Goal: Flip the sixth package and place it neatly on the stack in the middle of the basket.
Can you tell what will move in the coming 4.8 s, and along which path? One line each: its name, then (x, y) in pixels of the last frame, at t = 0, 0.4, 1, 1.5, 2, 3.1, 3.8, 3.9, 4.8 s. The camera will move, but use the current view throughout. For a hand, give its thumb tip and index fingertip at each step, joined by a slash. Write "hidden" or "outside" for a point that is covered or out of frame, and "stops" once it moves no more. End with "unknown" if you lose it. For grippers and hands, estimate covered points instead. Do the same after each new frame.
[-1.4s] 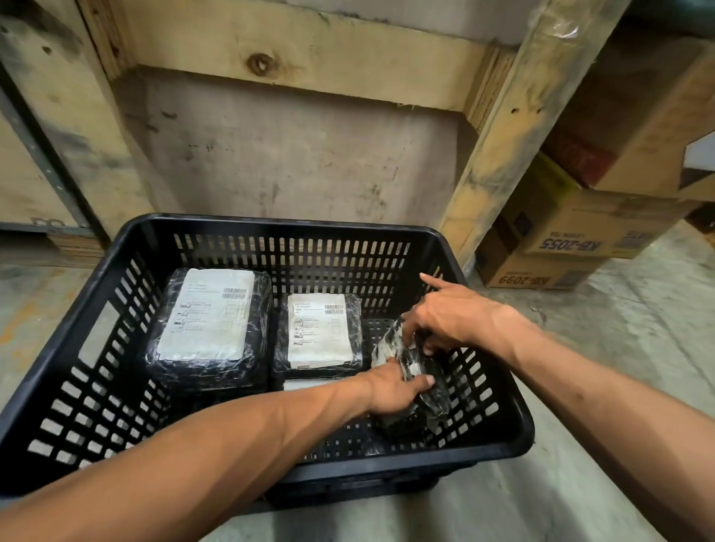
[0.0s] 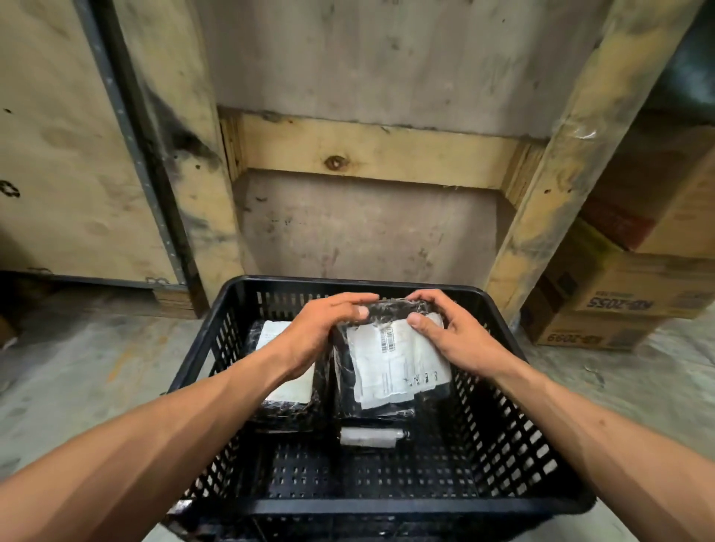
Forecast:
black plastic-wrapped package with white label: (391, 358) (377, 332) (389, 293) (390, 306) (390, 316) (377, 366) (370, 368) stops
left hand: (365, 317)/(379, 300) (371, 291)/(367, 250) (363, 281)/(352, 236) (375, 279)/(353, 228) (378, 321)/(374, 268) (367, 364)/(366, 324) (346, 364)/(332, 331) (346, 366)/(335, 333) (335, 385)/(324, 339)
right hand: (408, 317)/(405, 303) (402, 309)/(405, 287) (421, 283)/(426, 247) (405, 321)/(430, 257) (406, 328)/(426, 270) (391, 365)/(402, 327) (384, 366)/(402, 331) (383, 366)/(401, 331) (361, 381)/(357, 341)

